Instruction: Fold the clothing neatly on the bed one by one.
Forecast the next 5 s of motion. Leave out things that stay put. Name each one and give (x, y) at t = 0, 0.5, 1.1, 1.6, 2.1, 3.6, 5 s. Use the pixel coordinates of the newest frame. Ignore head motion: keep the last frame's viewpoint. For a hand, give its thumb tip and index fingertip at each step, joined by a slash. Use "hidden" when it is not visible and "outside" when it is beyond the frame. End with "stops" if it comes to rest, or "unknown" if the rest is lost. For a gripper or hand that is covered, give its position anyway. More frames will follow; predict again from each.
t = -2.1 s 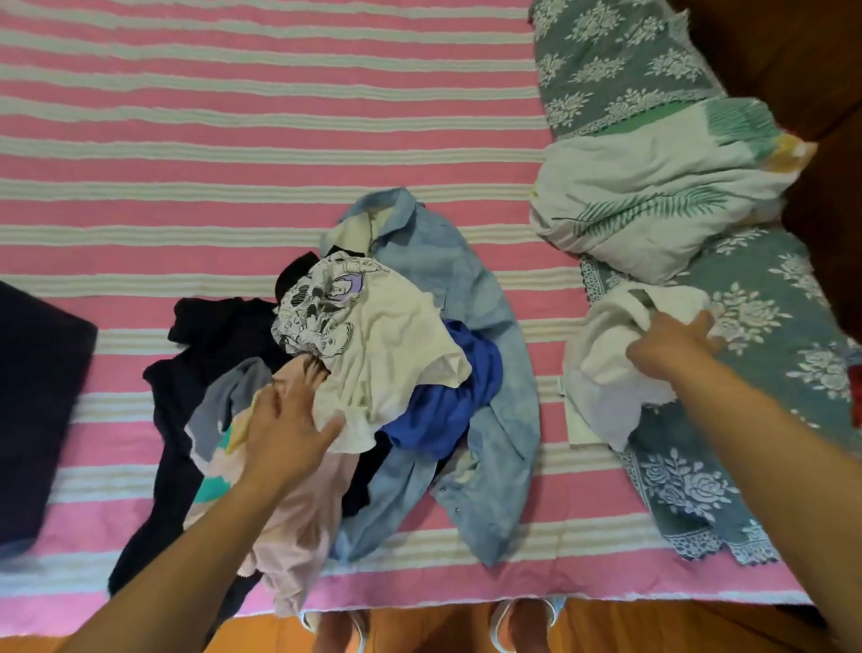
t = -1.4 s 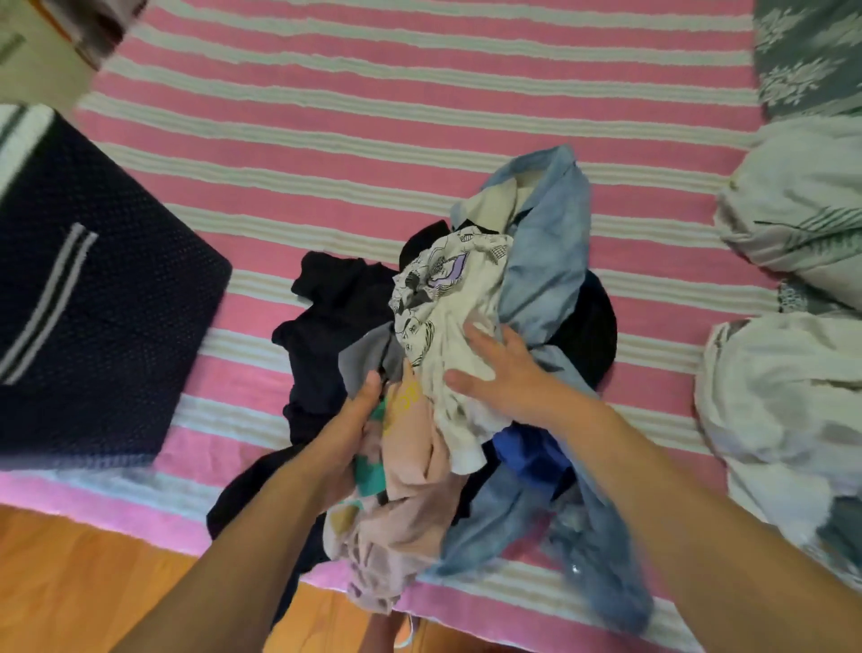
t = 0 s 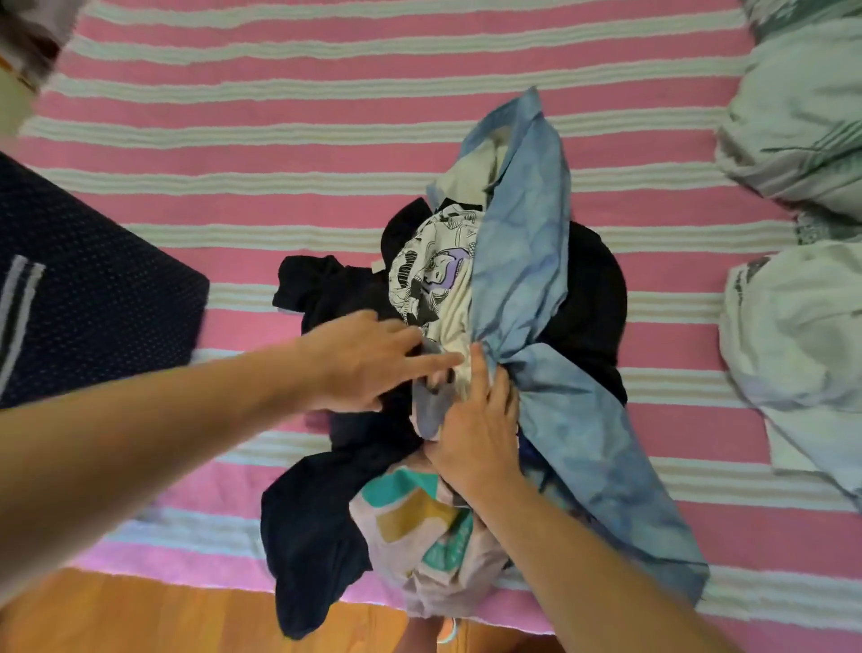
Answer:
white T-shirt with small chest print: (801, 350) (801, 350) (801, 350) (801, 350) (801, 350) (801, 350) (567, 405)
bundle of mixed clothes with denim shirt: (458, 384) (474, 357) (652, 297) hidden outside outside outside
black garment: (590, 310) (590, 310) (590, 310) (590, 310) (590, 310) outside outside
left hand: (386, 398)/(464, 339) (426, 329)/(484, 313) (655, 264)/(768, 184) unknown
right hand: (424, 444)/(449, 376) (476, 401)/(542, 355) outside unknown

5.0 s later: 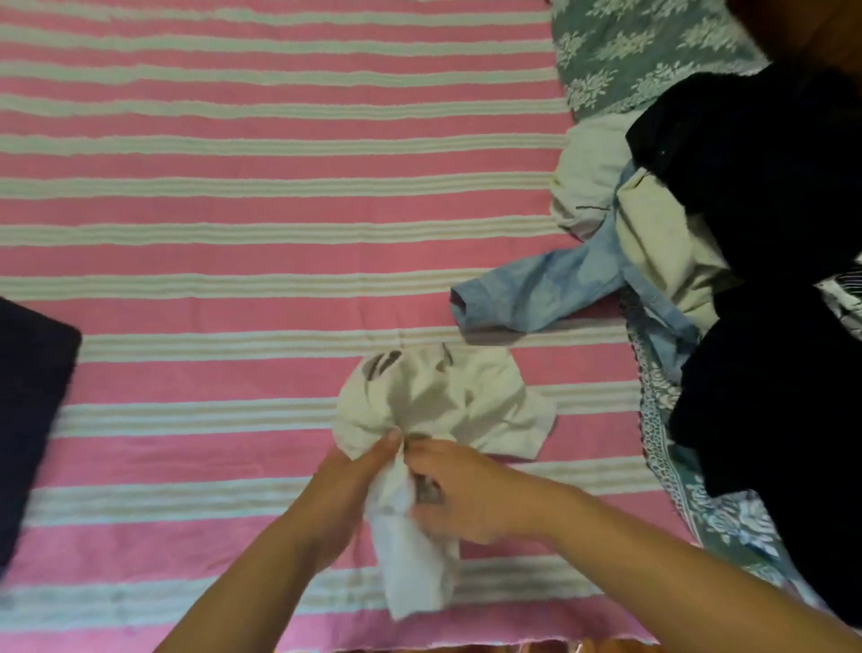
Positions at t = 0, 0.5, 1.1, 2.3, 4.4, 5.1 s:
white T-shirt with small chest print: (424, 424) (331, 428) (360, 397) (391, 550) outside (331, 487)
bundle of mixed clothes with denim shirt: (748, 337) (648, 244) (695, 246) stops
left hand: (401, 440)/(406, 420) (360, 461)/(339, 408) (389, 392)/(383, 349) (329, 566)/(322, 523) unknown
right hand: (409, 504)/(399, 482) (469, 333)/(456, 318) (415, 385)/(416, 351) (518, 550)/(502, 520) unknown

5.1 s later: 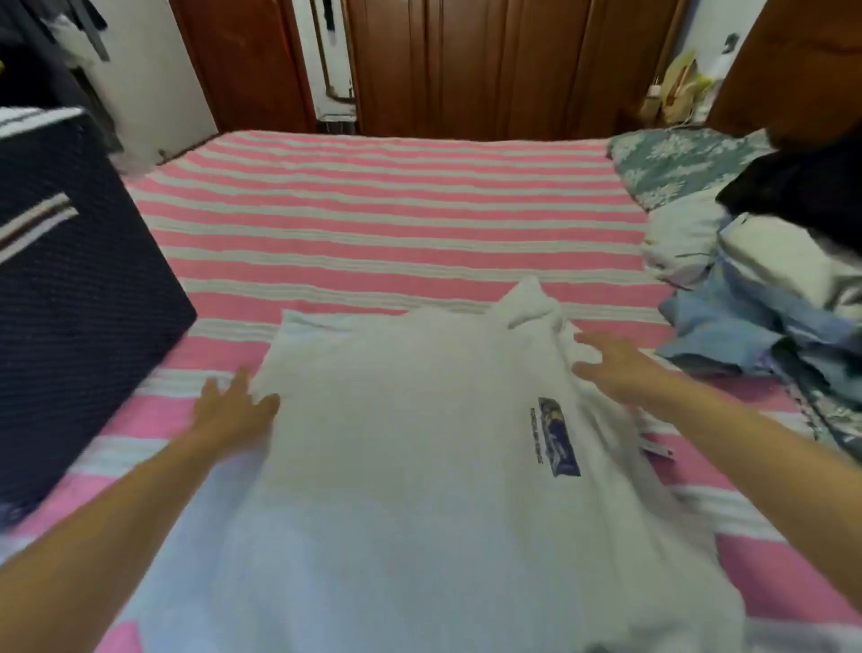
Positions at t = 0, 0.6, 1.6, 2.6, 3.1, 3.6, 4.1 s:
white T-shirt with small chest print: (431, 478) (424, 501) (416, 461) (436, 532) (441, 327) outside (438, 475)
left hand: (272, 394)/(241, 368) (111, 560)/(144, 532) (112, 637)/(125, 629) outside/(72, 627) (173, 210)/(187, 204) outside (161, 589)/(173, 579)
right hand: (576, 366)/(576, 336) (805, 574)/(773, 577) (601, 525)/(595, 510) outside/(750, 624) (681, 204)/(671, 205) outside (713, 582)/(686, 581)

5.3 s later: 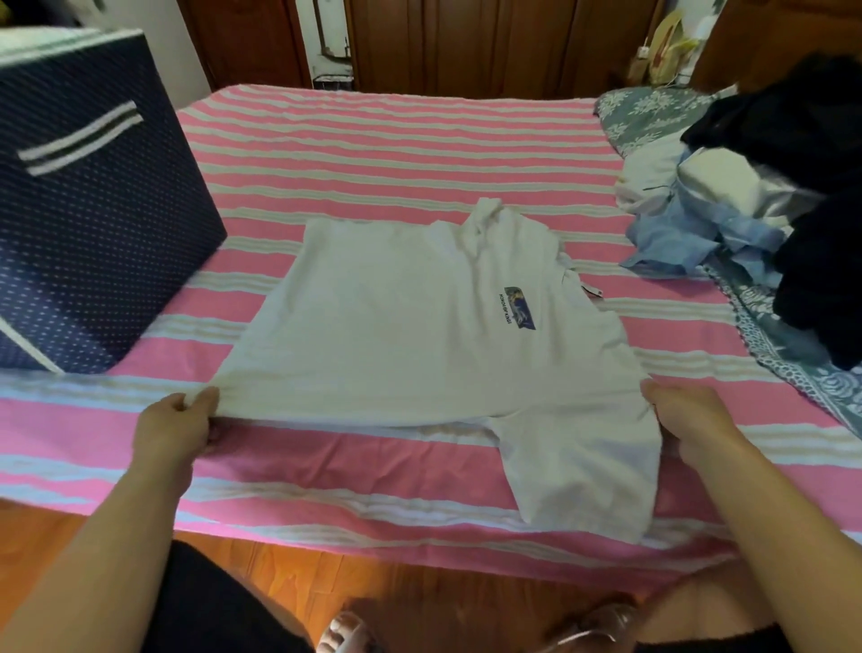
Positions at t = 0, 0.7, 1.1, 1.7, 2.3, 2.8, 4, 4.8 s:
white T-shirt with small chest print: (438, 337) (419, 347) (401, 323) (410, 317) (411, 321) (430, 330) (454, 343) (447, 338)
left hand: (215, 392)/(215, 408) (261, 311)/(251, 334) (312, 231)/(295, 226) (289, 219)/(289, 228) (315, 227)/(299, 215) (305, 347)/(300, 323) (339, 428)/(339, 425) (232, 429)/(231, 430)
right hand: (636, 387)/(639, 401) (495, 280)/(494, 276) (465, 222)/(448, 216) (485, 230)/(486, 229) (450, 233)/(455, 235) (471, 323)/(469, 323) (677, 459)/(689, 476) (540, 461)/(516, 429)

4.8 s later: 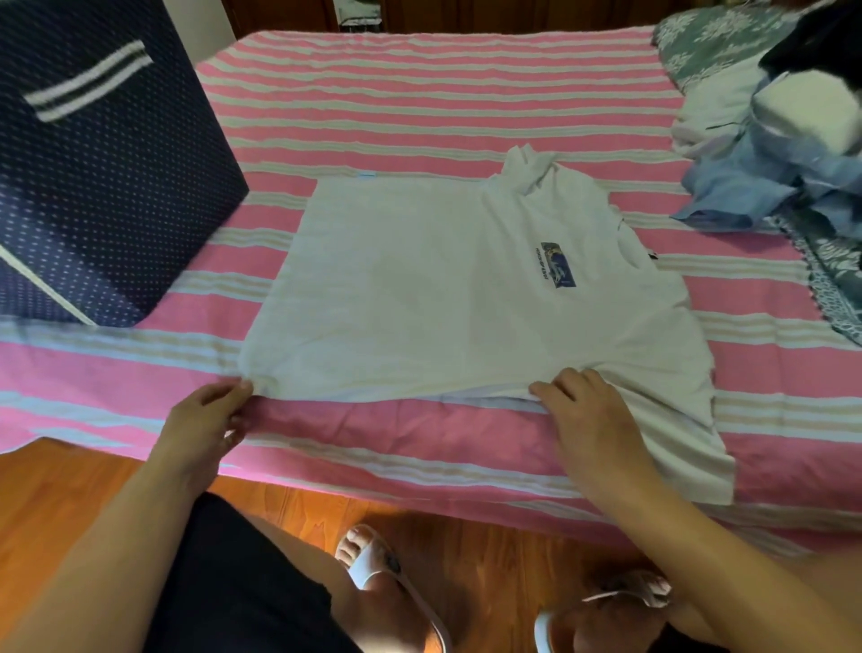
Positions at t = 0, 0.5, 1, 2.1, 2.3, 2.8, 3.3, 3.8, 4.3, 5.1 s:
white T-shirt with small chest print: (471, 296) (472, 295) (467, 297) (494, 308) (498, 307) (475, 290) (481, 288) (495, 322) (495, 324) (488, 322)
left hand: (253, 384)/(253, 385) (229, 357)/(231, 382) (388, 404)/(387, 400) (558, 486)/(573, 455) (559, 486)/(587, 454) (504, 356)/(487, 380) (517, 393)/(515, 404) (572, 434)/(557, 428) (559, 437)/(551, 455) (455, 347)/(439, 357)
right hand: (569, 429)/(544, 394) (584, 424)/(559, 417) (640, 407)/(628, 404) (685, 492)/(693, 483) (690, 478)/(707, 474) (688, 358)/(696, 359) (745, 355)/(746, 364) (735, 385)/(738, 373) (676, 327)/(684, 346) (649, 326)/(658, 302)

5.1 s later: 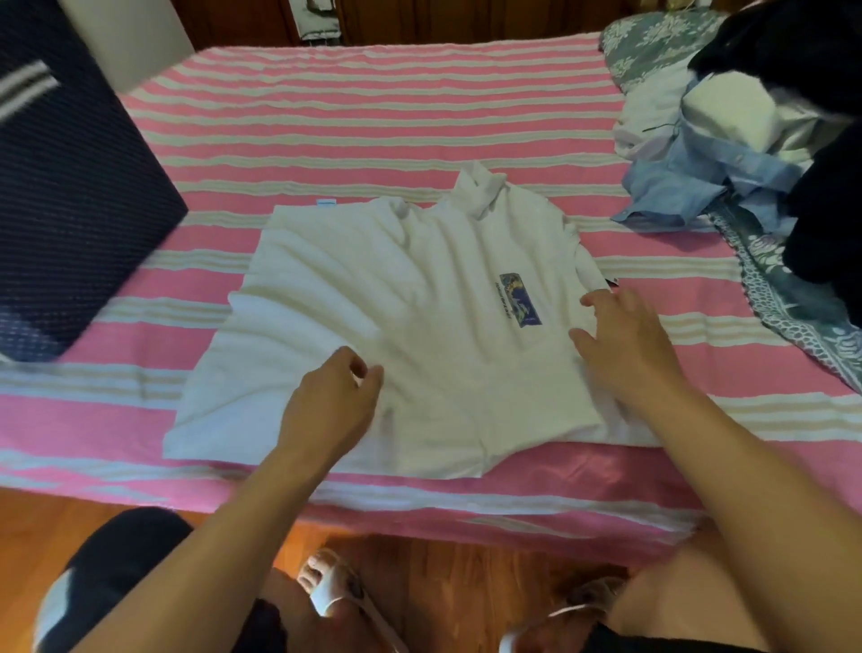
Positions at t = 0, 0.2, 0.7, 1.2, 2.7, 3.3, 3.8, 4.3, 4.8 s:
white T-shirt with small chest print: (411, 337) (414, 340) (402, 344) (349, 352) (431, 303) (436, 304) (434, 298) (450, 285) (455, 288)
left hand: (376, 365)/(362, 376) (197, 408)/(170, 414) (195, 419)/(169, 428) (170, 451)/(155, 430) (455, 199)/(444, 191) (449, 203)/(442, 204) (445, 204)/(442, 202) (472, 191)/(490, 174) (452, 164)/(438, 173)
right hand: (575, 331)/(584, 306) (485, 351)/(479, 337) (294, 240)/(288, 243) (266, 194)/(274, 192) (508, 179)/(517, 187) (480, 168)/(508, 177) (465, 143)/(463, 142) (509, 178)/(490, 179) (514, 143)/(520, 143)

